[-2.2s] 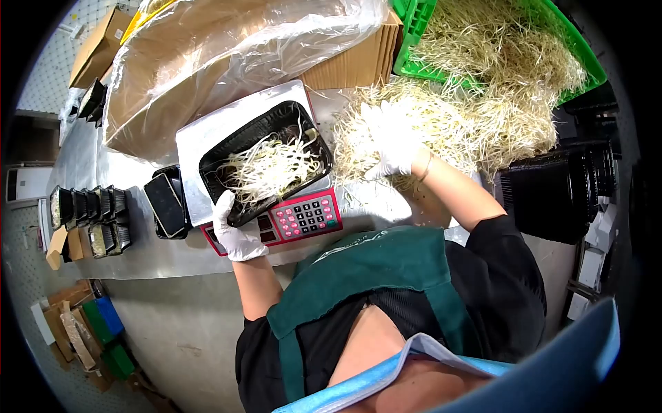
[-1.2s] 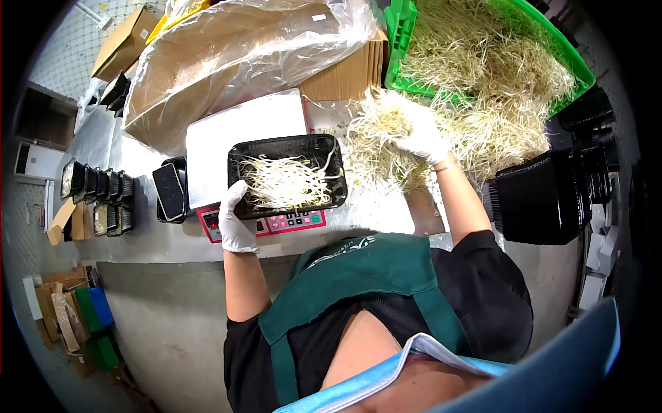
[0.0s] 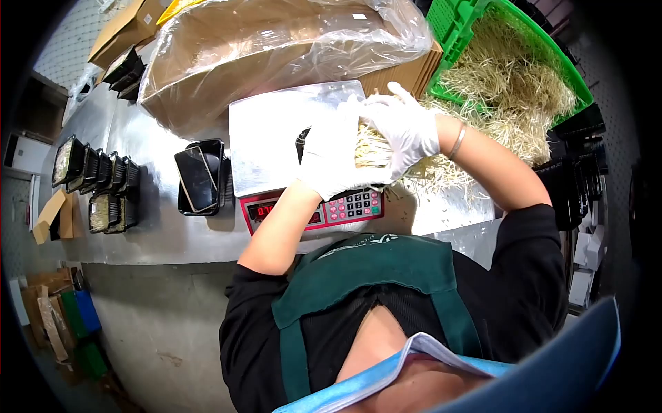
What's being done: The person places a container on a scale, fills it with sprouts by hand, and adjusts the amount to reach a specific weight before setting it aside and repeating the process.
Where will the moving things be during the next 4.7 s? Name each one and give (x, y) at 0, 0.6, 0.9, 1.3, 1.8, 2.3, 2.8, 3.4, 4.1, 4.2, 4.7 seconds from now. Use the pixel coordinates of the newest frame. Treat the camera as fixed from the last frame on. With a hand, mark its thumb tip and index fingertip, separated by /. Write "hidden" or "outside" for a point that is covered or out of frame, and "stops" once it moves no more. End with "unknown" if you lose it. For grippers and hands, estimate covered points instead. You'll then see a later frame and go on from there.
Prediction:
black plastic tray: (346, 153) (336, 142) (335, 142) (341, 146) (349, 140) (347, 141) (338, 141) (343, 144) (322, 155) (300, 171) (291, 172)
handful of bean sprouts: (366, 145) (364, 130) (360, 127) (372, 133) (365, 136) (353, 137) (359, 140) (343, 146) hidden hidden hidden
left hand: (383, 170)/(350, 102) (366, 156)/(335, 105) (366, 155)/(338, 113) (355, 152)/(342, 129) (352, 159)/(346, 113) (359, 137)/(338, 105) (359, 152)/(335, 113) (298, 133)/(291, 109) (346, 170)/(333, 121) (324, 185)/(310, 140) (309, 190)/(288, 135)
right hand: (390, 174)/(355, 110) (385, 140)/(368, 101) (393, 141)/(374, 93) (422, 127)/(398, 87) (431, 159)/(435, 117) (359, 164)/(336, 110) (385, 157)/(367, 115) (398, 89)/(391, 92) (377, 102)/(371, 94) (359, 91)/(353, 80) (412, 110)/(418, 97)

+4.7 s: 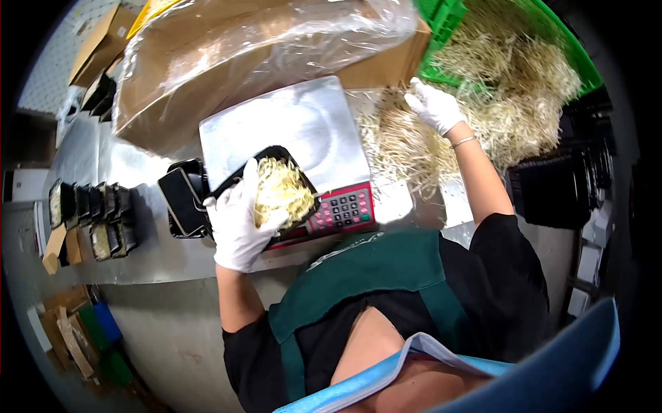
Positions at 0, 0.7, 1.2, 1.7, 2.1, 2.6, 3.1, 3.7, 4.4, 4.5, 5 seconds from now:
black plastic tray: (265, 198) (314, 167) (311, 166) (316, 166) (309, 174) (319, 170) (314, 165) (320, 165) (329, 172) (324, 175) (321, 175)
handful of bean sprouts: (412, 119) (415, 109) (332, 154) (334, 160) (308, 172) hidden hidden hidden hidden hidden hidden
small bunch of bean sprouts: hidden hidden hidden hidden hidden hidden hidden hidden (417, 108) (379, 114) (337, 164)
left hand: (287, 214)/(256, 160) (270, 178)/(232, 146) (334, 182)/(307, 125) (336, 195)/(306, 134) (206, 207)/(177, 183) (326, 176)/(288, 135) (337, 169)/(309, 126) (338, 173)/(309, 129) (304, 197)/(270, 162) (298, 192)/(258, 158) (351, 185)/(319, 125)
right hand: (400, 102)/(407, 86) (435, 133)/(419, 88) (356, 170)/(328, 126) (422, 156)/(417, 128) (366, 239)/(342, 237) (354, 123)/(356, 93) (328, 249)/(328, 241) (420, 196)/(417, 197) (428, 121)/(414, 98) (385, 129)/(368, 102) (332, 186)/(322, 145)

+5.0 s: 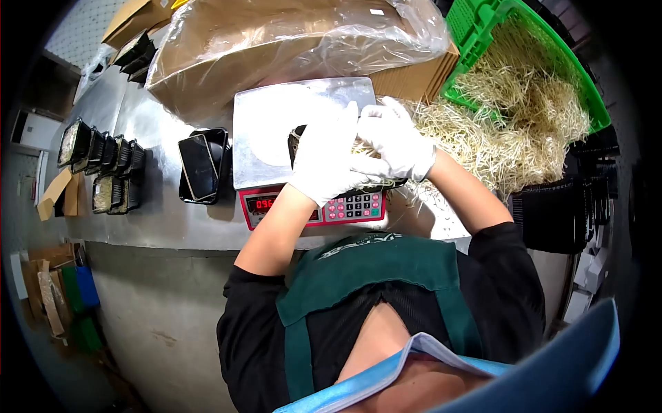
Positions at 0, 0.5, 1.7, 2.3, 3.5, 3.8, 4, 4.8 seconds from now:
black plastic tray: (349, 155) (351, 151) (343, 137) (341, 140) (338, 126) (345, 121) (336, 151) (338, 146)
clear plastic lid: hidden hidden hidden hidden (395, 16) (389, 67) (366, 189) (338, 142)
left hand: (373, 170)/(355, 109) (371, 158)/(339, 106) (360, 155)/(350, 115) (353, 177)/(323, 109) (358, 155)/(330, 100) (329, 160)/(287, 95) (281, 127)/(303, 99) (275, 119)/(274, 108)
right hand: (356, 167)/(353, 130) (435, 143)/(430, 124) (347, 138)/(344, 125) (379, 146)/(383, 87) (376, 0)/(385, 2) (430, 50)/(416, 27) (390, 128)/(364, 129) (356, 80)/(357, 84)

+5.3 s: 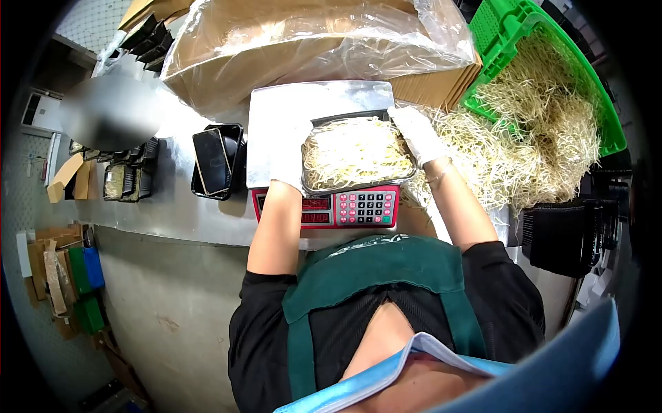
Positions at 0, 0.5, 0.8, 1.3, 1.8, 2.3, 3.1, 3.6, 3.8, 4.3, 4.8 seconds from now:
black plastic tray: (358, 153) (355, 152) (354, 148) (349, 148) (105, 189) (107, 180) stops
black plastic tray: hidden hidden hidden hidden hidden hidden (540, 178) (358, 133) stops
clear plastic lid: (358, 152) (355, 149) (354, 146) (348, 145) (106, 186) (102, 179) stops
left hand: (308, 123)/(299, 111) (311, 174)/(318, 181) (318, 181)/(325, 186) (369, 172)/(381, 185) (107, 194)/(108, 194) (115, 207)/(116, 203) (462, 200)/(454, 157) (316, 142)/(304, 121) (220, 213)/(214, 200) (450, 198)/(449, 166) (436, 158)/(429, 144)
right hand: (387, 116)/(385, 115) (409, 160)/(404, 170) (396, 151)/(412, 160) (303, 109)/(324, 85) (455, 171)/(462, 159) (562, 198)/(584, 205) (541, 215)/(540, 204) (429, 185)/(449, 141) (438, 177)/(449, 143) (445, 207)/(447, 175) (501, 171)/(500, 151)

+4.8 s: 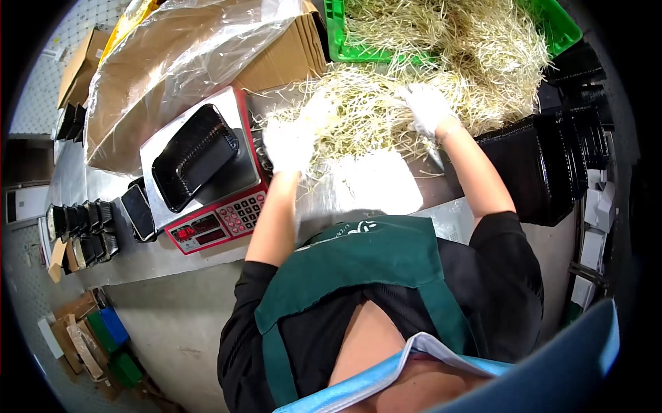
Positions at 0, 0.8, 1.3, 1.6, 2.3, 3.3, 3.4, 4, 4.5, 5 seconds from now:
black plastic tray: (194, 158) (194, 158) (194, 158) (194, 158) (194, 158) (194, 158) (194, 158) (233, 124) (237, 149) (230, 153)
handful of bean sprouts: hidden (337, 129) (343, 163) (349, 149) (353, 129) (329, 146) (331, 135) (318, 134) (223, 152) (246, 143)
left hand: (309, 134)/(299, 122) (306, 134)/(300, 125) (324, 189)/(333, 167) (339, 173)/(337, 136) (315, 141)/(312, 119) (305, 184)/(286, 143) (197, 200)/(180, 178) (205, 152)/(189, 127) (200, 176)/(181, 162) (231, 158)/(209, 134)
right hand: (408, 114)/(397, 92) (345, 98)/(339, 76) (321, 124)/(329, 103) (336, 142)/(345, 115) (392, 118)/(369, 90) (333, 160)/(330, 117) (338, 160)/(330, 120) (342, 133)/(309, 90) (202, 180)/(199, 147) (260, 168)/(226, 116)

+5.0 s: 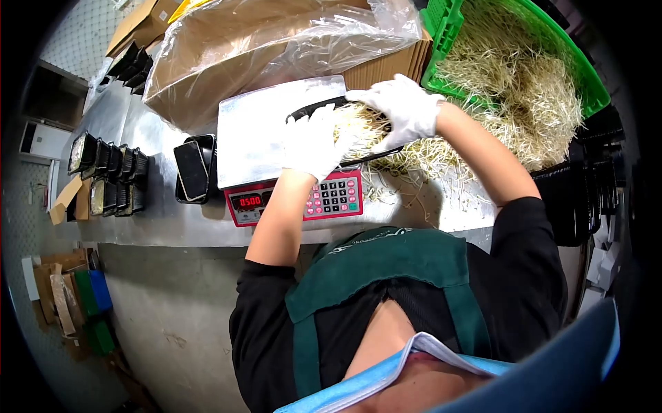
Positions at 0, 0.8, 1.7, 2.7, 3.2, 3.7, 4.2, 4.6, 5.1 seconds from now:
black plastic tray: (345, 131) (336, 141) (329, 131) stops
handful of bean sprouts: (358, 128) (332, 142) (332, 130) stops
handful of bean sprouts: hidden hidden hidden (436, 150) (436, 136) (449, 139) (430, 180) (430, 173) (435, 164)
left hand: (354, 133)/(332, 106) (307, 171)/(288, 132) (422, 206)/(433, 182) (409, 165)/(407, 136) (410, 148)/(408, 132) (420, 135)/(419, 124) (405, 205)/(424, 185) (424, 185)/(425, 142) (406, 168)/(406, 146)
right hand: (381, 151)/(355, 96) (363, 141)/(353, 125) (495, 140)/(491, 100) (466, 156)/(455, 135) (459, 139)/(457, 121) (480, 163)/(486, 139) (442, 172)/(447, 132) (430, 190)/(446, 143) (464, 154)/(453, 134)

